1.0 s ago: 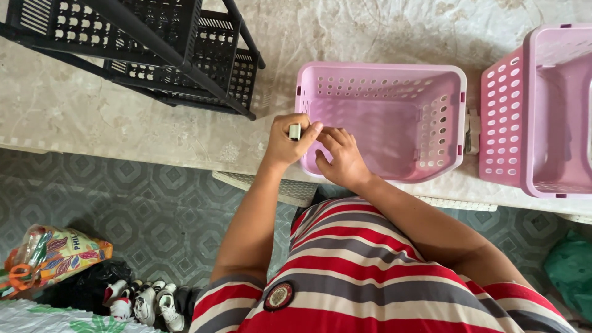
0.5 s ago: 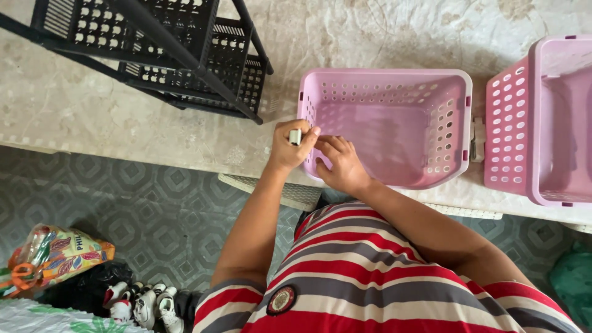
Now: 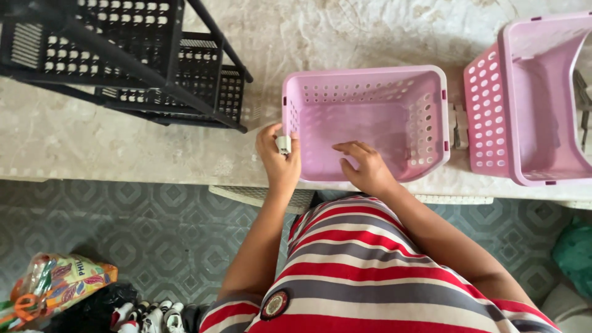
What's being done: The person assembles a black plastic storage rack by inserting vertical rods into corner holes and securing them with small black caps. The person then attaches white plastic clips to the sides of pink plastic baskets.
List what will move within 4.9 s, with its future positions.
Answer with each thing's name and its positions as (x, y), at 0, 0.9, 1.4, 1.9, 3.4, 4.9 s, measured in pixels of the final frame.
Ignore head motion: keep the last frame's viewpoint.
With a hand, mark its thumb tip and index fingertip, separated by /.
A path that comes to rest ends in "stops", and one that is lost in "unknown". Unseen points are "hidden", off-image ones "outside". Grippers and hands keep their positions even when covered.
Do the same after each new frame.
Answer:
white plastic clip: (284, 144) (293, 133) stops
white plastic clip: hidden (480, 117) (473, 117) (492, 89) (288, 79) (286, 71)
left hand: (295, 134)/(284, 127) (354, 173)/(347, 167) (416, 170)/(415, 162) (412, 146)/(409, 125) (291, 97)/(285, 80) (265, 142)/(255, 133)
right hand: (343, 161)/(336, 146) (470, 134)/(470, 126) (443, 132)/(451, 137) (502, 119)/(488, 120) (282, 80)/(277, 63) (366, 120)/(367, 89)

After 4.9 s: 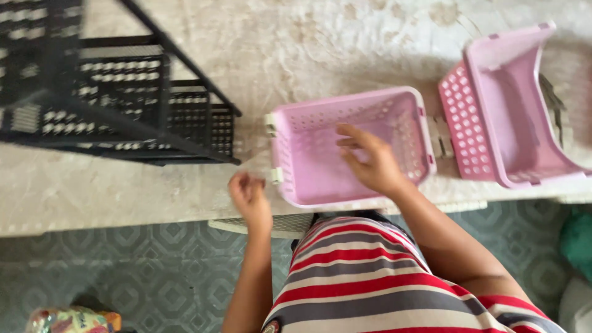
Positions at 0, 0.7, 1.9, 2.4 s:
white plastic clip: (435, 137) (443, 130) (479, 141) (455, 97)
left hand: (257, 180)/(246, 172) (457, 169)/(449, 132) (455, 142)/(468, 109) (428, 123)/(423, 87)
right hand: (347, 153)/(343, 126) (430, 158)/(435, 141) (518, 134)/(492, 131) (456, 105)/(466, 86)

